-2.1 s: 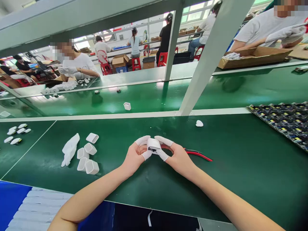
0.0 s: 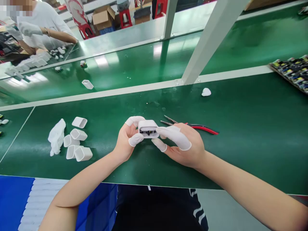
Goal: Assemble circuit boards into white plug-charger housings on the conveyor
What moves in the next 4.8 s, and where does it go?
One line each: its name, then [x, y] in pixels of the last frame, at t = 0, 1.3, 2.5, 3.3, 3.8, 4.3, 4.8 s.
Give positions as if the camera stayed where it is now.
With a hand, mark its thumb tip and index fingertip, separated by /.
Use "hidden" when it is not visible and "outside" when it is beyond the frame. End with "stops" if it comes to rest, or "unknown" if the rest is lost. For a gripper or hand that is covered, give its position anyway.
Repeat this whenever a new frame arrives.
left hand: [144, 134]/[144, 120] [144, 131]/[148, 123] [144, 130]/[148, 126] [142, 129]/[148, 130] [145, 131]/[148, 126] stops
right hand: [157, 138]/[155, 132] [158, 136]/[155, 124] stops

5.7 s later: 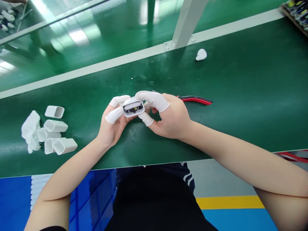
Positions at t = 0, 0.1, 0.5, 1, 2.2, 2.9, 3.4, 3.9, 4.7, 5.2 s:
left hand: [123, 106]/[130, 100] [123, 106]/[130, 100] [123, 107]/[130, 100] [123, 106]/[130, 101] [123, 105]/[130, 100] [121, 99]/[130, 100] stops

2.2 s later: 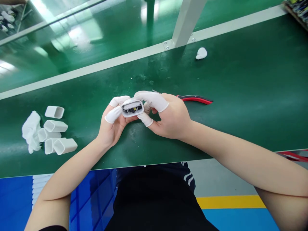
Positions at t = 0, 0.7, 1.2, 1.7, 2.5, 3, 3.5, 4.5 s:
left hand: [122, 105]/[129, 100] [120, 99]/[130, 100] stops

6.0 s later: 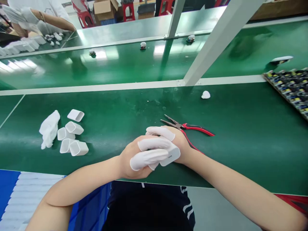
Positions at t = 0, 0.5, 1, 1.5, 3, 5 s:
white charger housing with circuit board inside: [168, 155] [163, 152] [160, 144] [152, 136] [155, 131] [168, 113]
left hand: [161, 158]/[169, 153] [154, 156]/[163, 147] [157, 153]/[157, 139] [152, 127]/[149, 129] [158, 134]/[151, 128] [161, 150]/[167, 136]
right hand: [151, 143]/[146, 130] [151, 143]/[146, 133] [153, 142]/[146, 132] [148, 144]/[149, 122] [155, 132]/[154, 134] unknown

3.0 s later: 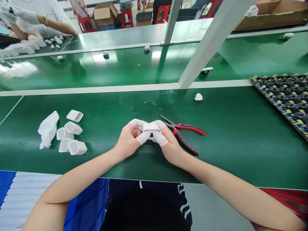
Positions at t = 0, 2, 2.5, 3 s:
white charger housing with circuit board inside: [151, 130] [164, 114] stops
left hand: [153, 133]/[148, 127] [157, 148]/[163, 135] unknown

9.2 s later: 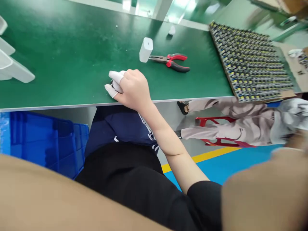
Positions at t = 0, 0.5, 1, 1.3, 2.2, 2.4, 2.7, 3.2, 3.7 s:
empty white charger housing: [17, 69] [17, 69] [17, 69] [17, 69] [99, 39] [113, 33] [118, 45] [115, 23] [112, 26]
circuit board with white plug cap: [118, 83] [119, 82] [119, 83] [135, 70] [145, 12] [138, 13] [133, 17] [130, 19] [123, 28]
right hand: [106, 84]/[111, 74] [104, 85]/[111, 77] [106, 80]/[109, 75] [127, 55]/[120, 65] outside outside [138, 10]/[126, 9] [135, 10]/[125, 14] [128, 22]/[115, 22]

